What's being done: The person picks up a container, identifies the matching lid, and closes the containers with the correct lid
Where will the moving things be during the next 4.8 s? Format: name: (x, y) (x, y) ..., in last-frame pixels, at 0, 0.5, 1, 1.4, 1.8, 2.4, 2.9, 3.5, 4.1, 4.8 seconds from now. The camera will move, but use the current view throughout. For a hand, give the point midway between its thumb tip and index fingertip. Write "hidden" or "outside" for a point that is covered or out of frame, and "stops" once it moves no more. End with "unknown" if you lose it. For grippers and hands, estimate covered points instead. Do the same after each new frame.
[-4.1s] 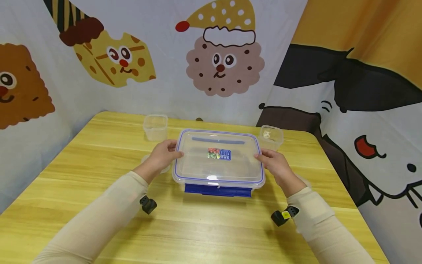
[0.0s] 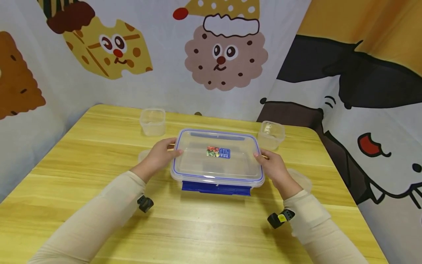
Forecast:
left hand: (181, 145) (179, 143) (181, 149) (189, 162) (194, 173) (194, 184) (193, 184) (191, 184) (192, 182) (193, 179)
right hand: (258, 151) (258, 150) (258, 151) (258, 156) (255, 164) (247, 180) (244, 185) stops

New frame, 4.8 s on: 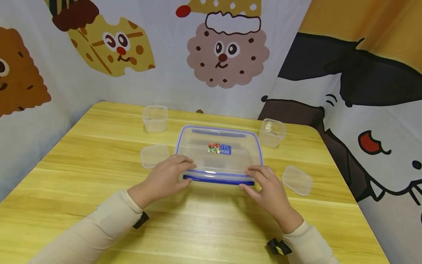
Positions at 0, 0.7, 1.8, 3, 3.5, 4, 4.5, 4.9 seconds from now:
left hand: (195, 174) (195, 173) (195, 173) (181, 158) (181, 155) (181, 149) (182, 143) (184, 139)
right hand: (245, 181) (246, 180) (245, 179) (261, 151) (261, 153) (261, 155) (262, 159) (262, 163)

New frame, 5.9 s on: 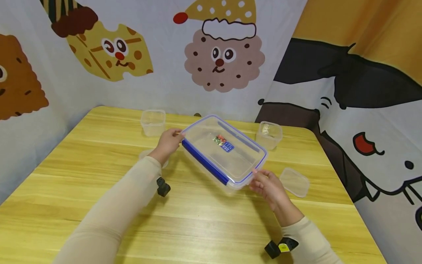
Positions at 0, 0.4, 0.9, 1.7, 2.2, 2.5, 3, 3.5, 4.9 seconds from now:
left hand: (184, 131) (182, 130) (183, 147) (200, 158) (200, 154) (199, 152) (197, 147) (197, 141) (187, 157)
right hand: (255, 171) (259, 169) (273, 155) (266, 151) (264, 158) (262, 162) (257, 170) (252, 175) (258, 148)

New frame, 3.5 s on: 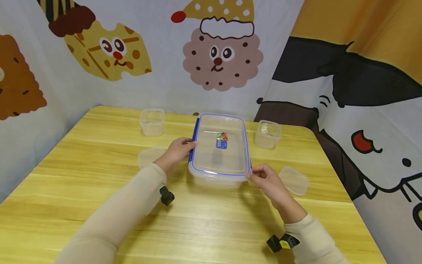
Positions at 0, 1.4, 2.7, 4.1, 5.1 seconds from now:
left hand: (195, 140) (186, 156) (179, 152) (177, 137) (178, 133)
right hand: (251, 174) (257, 146) (252, 129) (259, 143) (259, 151)

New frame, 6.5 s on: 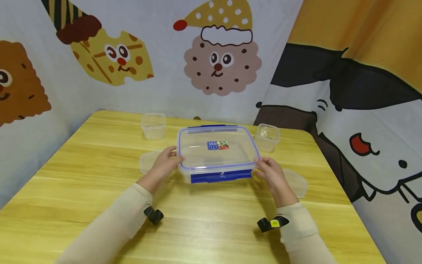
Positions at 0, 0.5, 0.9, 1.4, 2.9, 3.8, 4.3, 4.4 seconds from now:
left hand: (180, 152) (181, 147) (182, 144) (181, 144) (190, 167) stops
right hand: (257, 159) (257, 162) (257, 162) (257, 163) (249, 170) (248, 175) stops

